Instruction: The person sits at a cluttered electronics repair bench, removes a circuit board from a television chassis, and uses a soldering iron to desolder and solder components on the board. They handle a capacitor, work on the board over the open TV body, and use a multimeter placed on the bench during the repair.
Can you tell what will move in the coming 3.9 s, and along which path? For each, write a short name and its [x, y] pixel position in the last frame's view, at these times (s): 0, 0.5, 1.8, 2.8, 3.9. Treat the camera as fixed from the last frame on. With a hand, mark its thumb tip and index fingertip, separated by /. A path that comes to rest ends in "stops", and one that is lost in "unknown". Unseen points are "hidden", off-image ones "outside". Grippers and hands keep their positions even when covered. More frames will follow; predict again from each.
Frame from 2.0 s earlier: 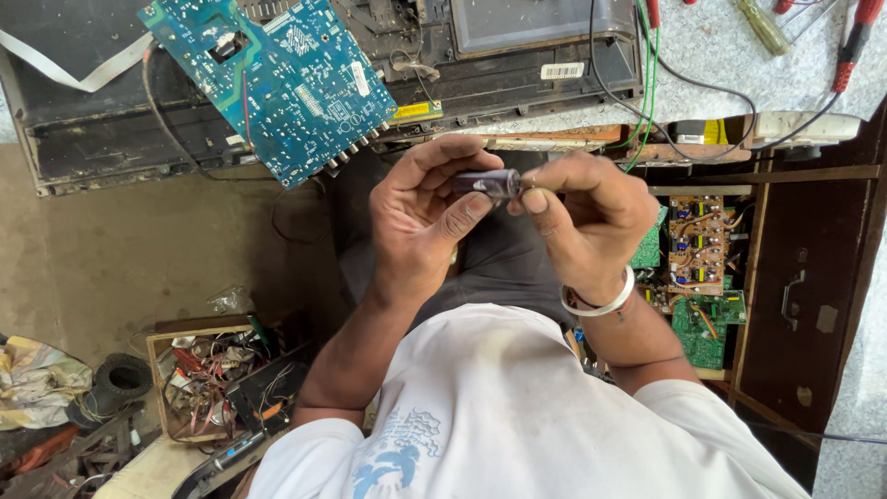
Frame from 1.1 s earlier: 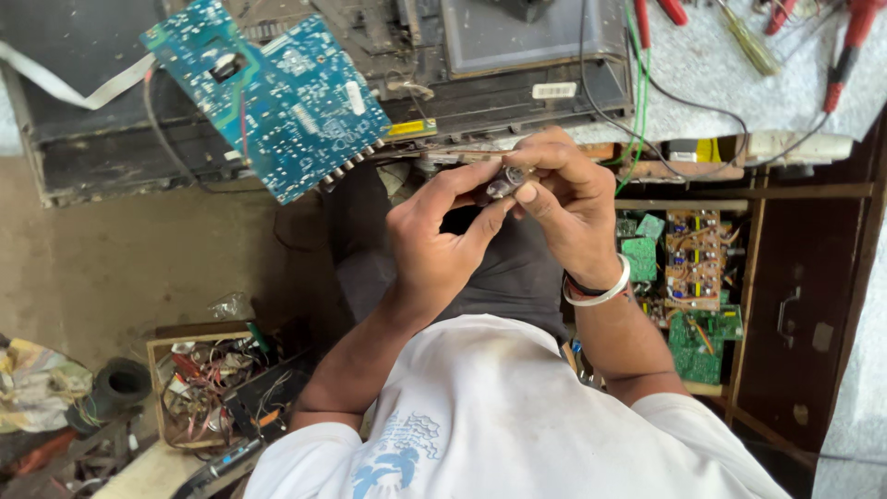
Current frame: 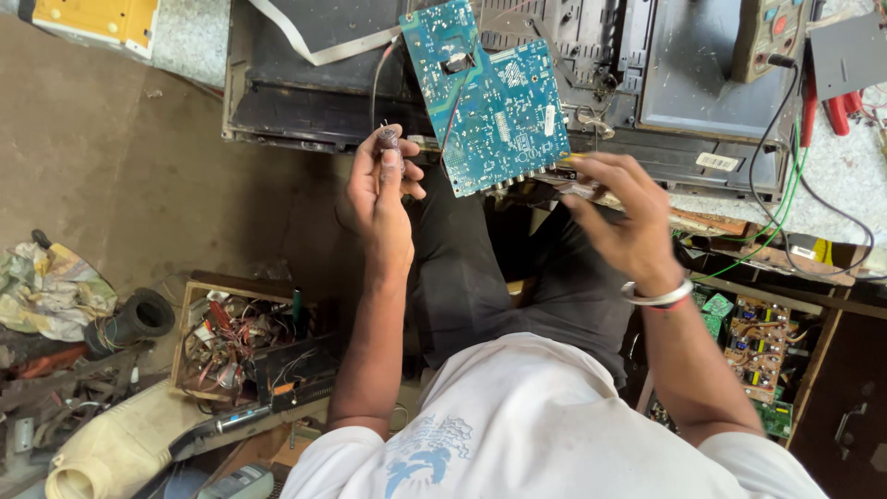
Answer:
purple cylindrical capacitor: [388, 140] [410, 112] [502, 29] [594, 42] [577, 53]
blue circuit board: [492, 104] [492, 104] [584, 26] [579, 17] [579, 17]
left hand: [392, 149]/[399, 127] [415, 123]/[415, 103] [524, 35]/[504, 6] [589, 51]/[597, 41] [591, 67]/[579, 26]
right hand: [571, 197]/[581, 160] [633, 193]/[651, 156] [662, 62]/[652, 66] [618, 14]/[614, 9] [624, 35]/[624, 23]

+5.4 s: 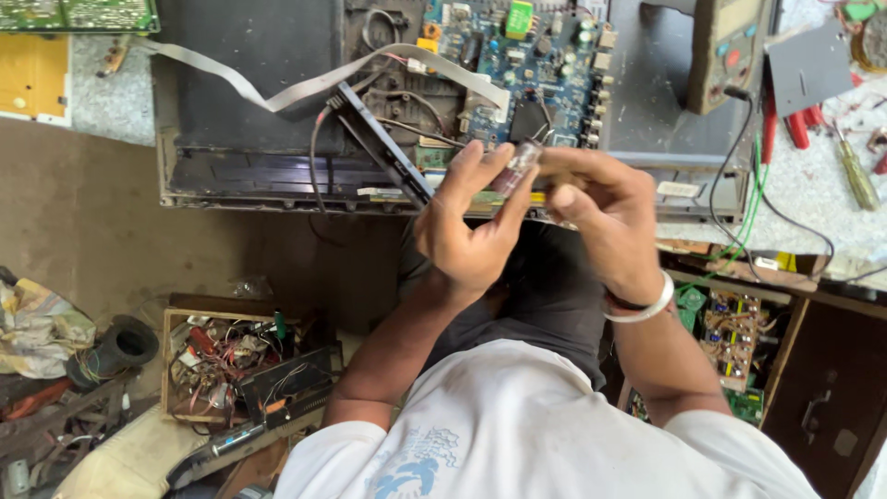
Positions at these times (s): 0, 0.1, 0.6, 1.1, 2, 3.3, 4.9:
purple cylindrical capacitor: [516, 169] [537, 173] [639, 171] [699, 217] [450, 140] hidden [495, 44]
blue circuit board: [524, 69] [524, 69] [524, 69] [523, 78] [342, 119] [509, 71] [330, 24]
left hand: [526, 170]/[477, 148] [541, 172]/[498, 152] [603, 186]/[563, 99] [607, 147]/[583, 54] [303, 226]/[300, 174] [541, 168]/[525, 106] outside
right hand: [559, 193]/[550, 162] [551, 189]/[538, 162] [635, 189]/[637, 164] [671, 234]/[707, 204] [452, 158]/[460, 134] [582, 160]/[571, 144] [509, 34]/[498, 23]

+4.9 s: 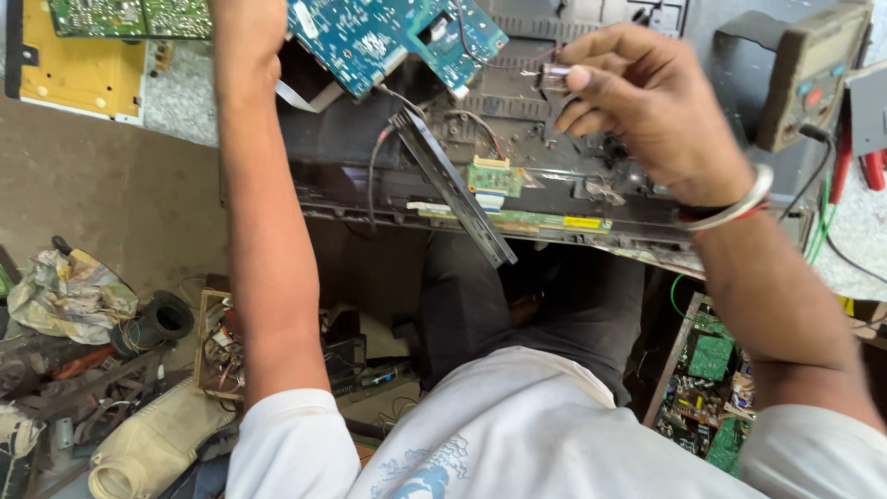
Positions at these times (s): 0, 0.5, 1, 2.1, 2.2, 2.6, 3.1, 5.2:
purple cylindrical capacitor: [559, 78] outside hidden outside outside outside outside [425, 27]
blue circuit board: [381, 30] [385, 2] outside outside outside outside stops
left hand: outside outside outside outside outside outside outside [389, 54]/[413, 28]
right hand: [575, 70]/[564, 56] outside outside [501, 63]/[506, 62] [506, 59]/[507, 50] [550, 44]/[551, 17] [582, 49]/[588, 28] outside

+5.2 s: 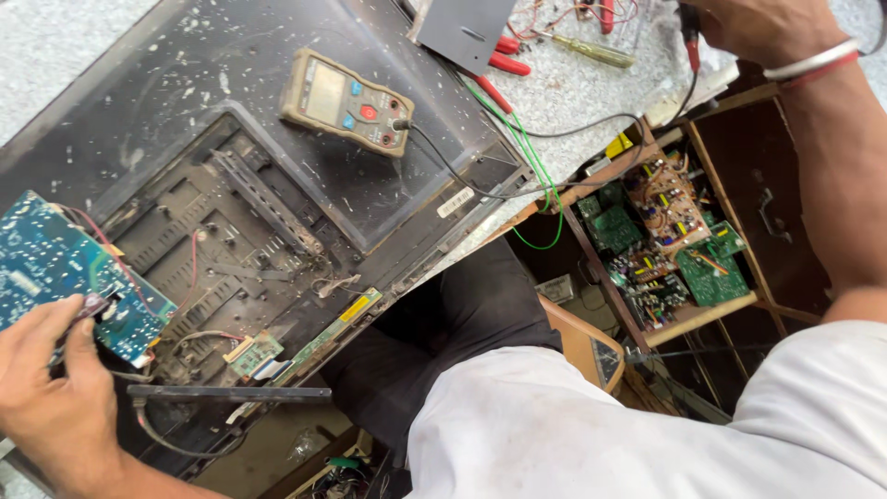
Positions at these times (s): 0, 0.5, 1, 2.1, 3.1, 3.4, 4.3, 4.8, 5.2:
purple cylindrical capacitor: [91, 305] [94, 305] [86, 307] [126, 329] hidden hidden hidden [400, 279] [199, 376]
red and black soldering iron: [690, 30] hidden hidden [583, 71] [756, 131] [716, 112] [766, 180] [588, 249] [585, 276]
grey speckled bench cover sheet: [589, 104] [589, 104] [589, 104] [589, 104] [586, 60] [601, 27] [576, 119] stops
left hand: [86, 348]/[76, 322] [89, 332]/[77, 308] [81, 326]/[67, 308] [99, 330]/[124, 309] [622, 36]/[600, 44] [604, 36]/[583, 47] [550, 30]/[529, 70] [393, 268]/[411, 254] [204, 377]/[192, 361]

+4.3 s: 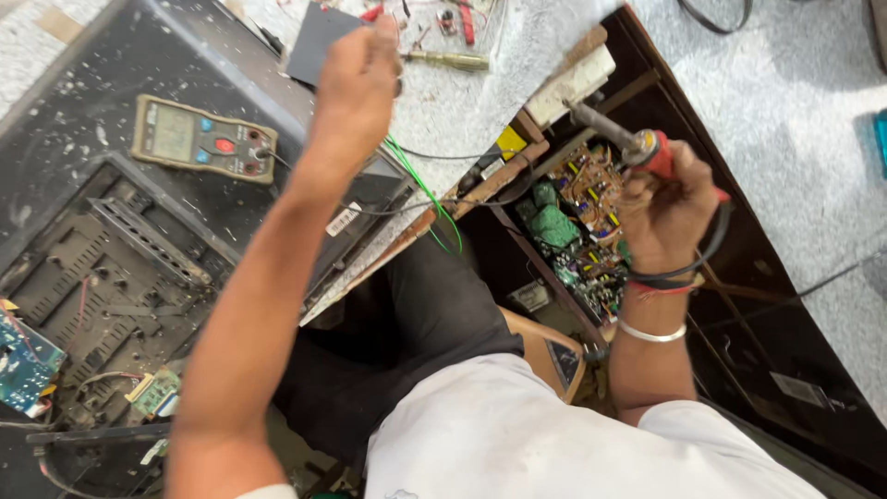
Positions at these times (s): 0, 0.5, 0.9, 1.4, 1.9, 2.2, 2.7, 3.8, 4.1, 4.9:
purple cylindrical capacitor: hidden [240, 293] [42, 418] outside outside outside outside outside stops
red and black soldering iron: [649, 151] [505, 245] [458, 270] [37, 231] [92, 221] [78, 248] [66, 259] [70, 260] [60, 265] [51, 279]
left hand: [389, 30]/[390, 72] [230, 283]/[250, 266] [46, 419]/[33, 403] outside outside outside outside outside outside outside
right hand: [687, 151]/[655, 146] [529, 246]/[505, 242] [478, 274]/[463, 256] [37, 234]/[75, 207] [91, 229]/[105, 205] [84, 256]/[79, 232] [72, 266]/[64, 247] [68, 264]/[82, 247] [53, 269]/[74, 250] [81, 287]/[37, 274]

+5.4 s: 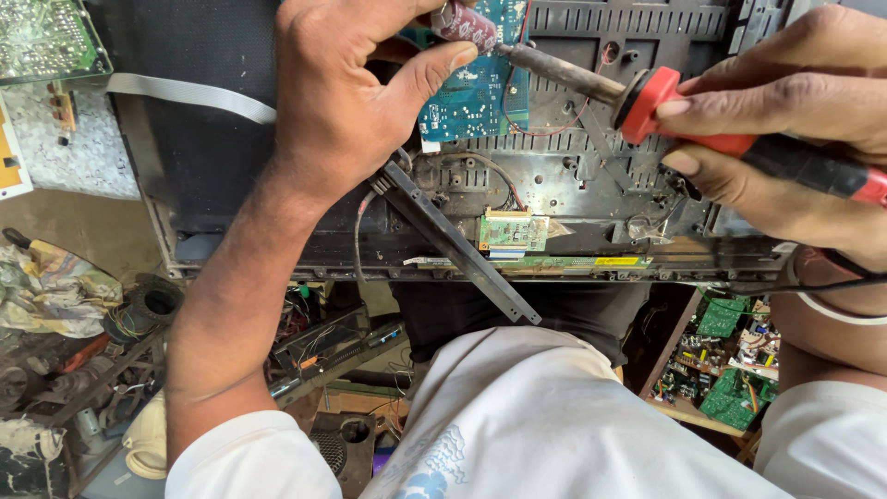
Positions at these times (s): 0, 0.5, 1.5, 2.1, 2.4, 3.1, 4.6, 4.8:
purple cylindrical capacitor: [466, 25] [463, 41] [470, 53] [463, 44] [461, 43] [447, 43] [439, 45] [438, 44]
red and black soldering iron: [665, 111] [659, 118] [672, 96] [701, 78] [704, 73] [699, 79] [661, 101] [661, 94]
left hand: [462, 55]/[448, 9] [465, 62]/[466, 19] [472, 73]/[478, 33] [462, 66]/[470, 27] [460, 58]/[467, 23] [454, 58]/[457, 28] [446, 61]/[456, 26] [444, 59]/[457, 27]
right hand: [678, 155]/[691, 106] [666, 160]/[672, 113] [676, 146]/[683, 88] [704, 115]/[729, 76] [705, 113]/[733, 74] [701, 115]/[727, 77] [667, 144]/[669, 91] [668, 144]/[670, 89]

